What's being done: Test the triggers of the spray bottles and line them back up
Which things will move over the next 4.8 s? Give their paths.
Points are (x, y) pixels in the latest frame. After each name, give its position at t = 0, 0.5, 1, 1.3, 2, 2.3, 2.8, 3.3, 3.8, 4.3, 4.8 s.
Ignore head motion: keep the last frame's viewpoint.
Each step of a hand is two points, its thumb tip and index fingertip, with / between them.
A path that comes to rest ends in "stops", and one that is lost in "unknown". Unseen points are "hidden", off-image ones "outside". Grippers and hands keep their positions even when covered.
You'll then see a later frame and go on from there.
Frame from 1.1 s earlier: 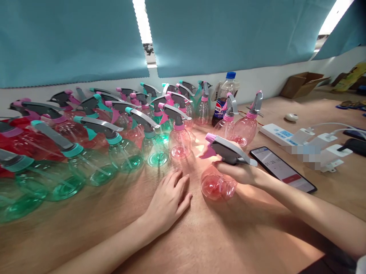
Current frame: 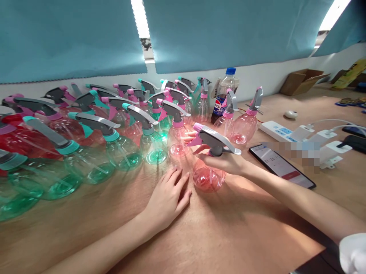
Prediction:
pink spray bottle with grey and pink trigger head: (211, 165) (211, 167) (210, 172) (211, 173) (211, 173) (213, 173) stops
right hand: (198, 154)/(191, 147) (203, 159)/(195, 157) (205, 165)/(195, 162) (206, 165)/(200, 163) (203, 163)/(203, 163) (205, 165)/(198, 162) (211, 163)/(214, 164) (206, 163)/(194, 158) (203, 164)/(191, 156) (199, 162)/(186, 153) (202, 164)/(186, 146)

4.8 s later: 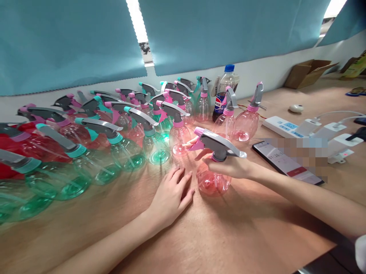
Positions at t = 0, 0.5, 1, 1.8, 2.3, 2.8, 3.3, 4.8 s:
right hand: (203, 162)/(186, 145) (202, 163)/(193, 156) (205, 162)/(208, 159) (209, 162)/(200, 161) (205, 161)/(193, 152) (205, 161)/(191, 149) (207, 161)/(192, 152) (211, 161)/(214, 160)

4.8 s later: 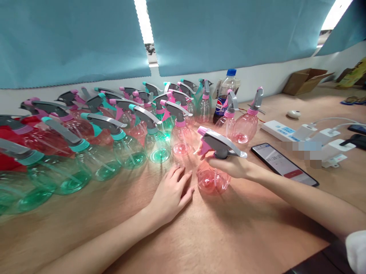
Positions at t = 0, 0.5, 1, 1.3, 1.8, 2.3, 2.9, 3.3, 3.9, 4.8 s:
pink spray bottle with grey and pink trigger head: (216, 169) (215, 168) (215, 168) (214, 169) (213, 170) (210, 170) (211, 170) (213, 169) (211, 142) (202, 129)
right hand: (213, 160)/(215, 159) (210, 161)/(207, 159) (210, 161)/(218, 161) (208, 160)/(205, 160) (207, 160)/(202, 156) (208, 161)/(213, 163) (197, 162)/(205, 164) (209, 188)/(210, 158) (209, 152)/(214, 134) (199, 136)/(204, 121)

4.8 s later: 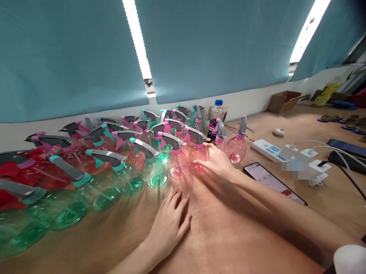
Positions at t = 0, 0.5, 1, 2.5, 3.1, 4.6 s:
pale pink spray bottle with grey and pink trigger head: (220, 142) (220, 142) (220, 142) (220, 142) (220, 142) (224, 190)
left hand: (188, 215)/(189, 199) (189, 212)/(190, 199) (203, 203)/(205, 192) (187, 166)/(182, 150) (199, 169)/(197, 155) (229, 196)/(211, 184)
right hand: (196, 160)/(200, 145) (197, 162)/(201, 144) (198, 154)/(201, 138) (194, 157)/(201, 143) (218, 152)/(221, 151) unknown

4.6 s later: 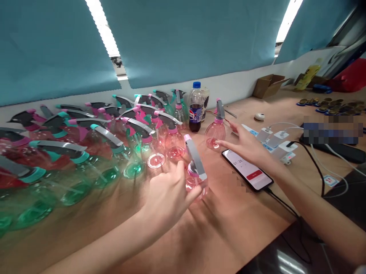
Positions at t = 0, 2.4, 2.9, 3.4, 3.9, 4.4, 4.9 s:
pale pink spray bottle with grey and pink trigger head: (196, 177) hidden (121, 214) (122, 215) (122, 215) (123, 215) (119, 214)
left hand: (198, 183)/(182, 173) (166, 219)/(161, 197) (166, 218)/(161, 195) (163, 215)/(161, 194) stops

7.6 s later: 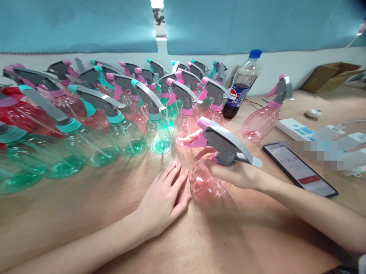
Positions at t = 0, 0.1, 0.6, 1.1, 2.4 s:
right hand: (207, 165)/(185, 152) (209, 165)/(190, 154) (208, 162)/(197, 155) (203, 162)/(186, 145) (208, 162)/(186, 146)

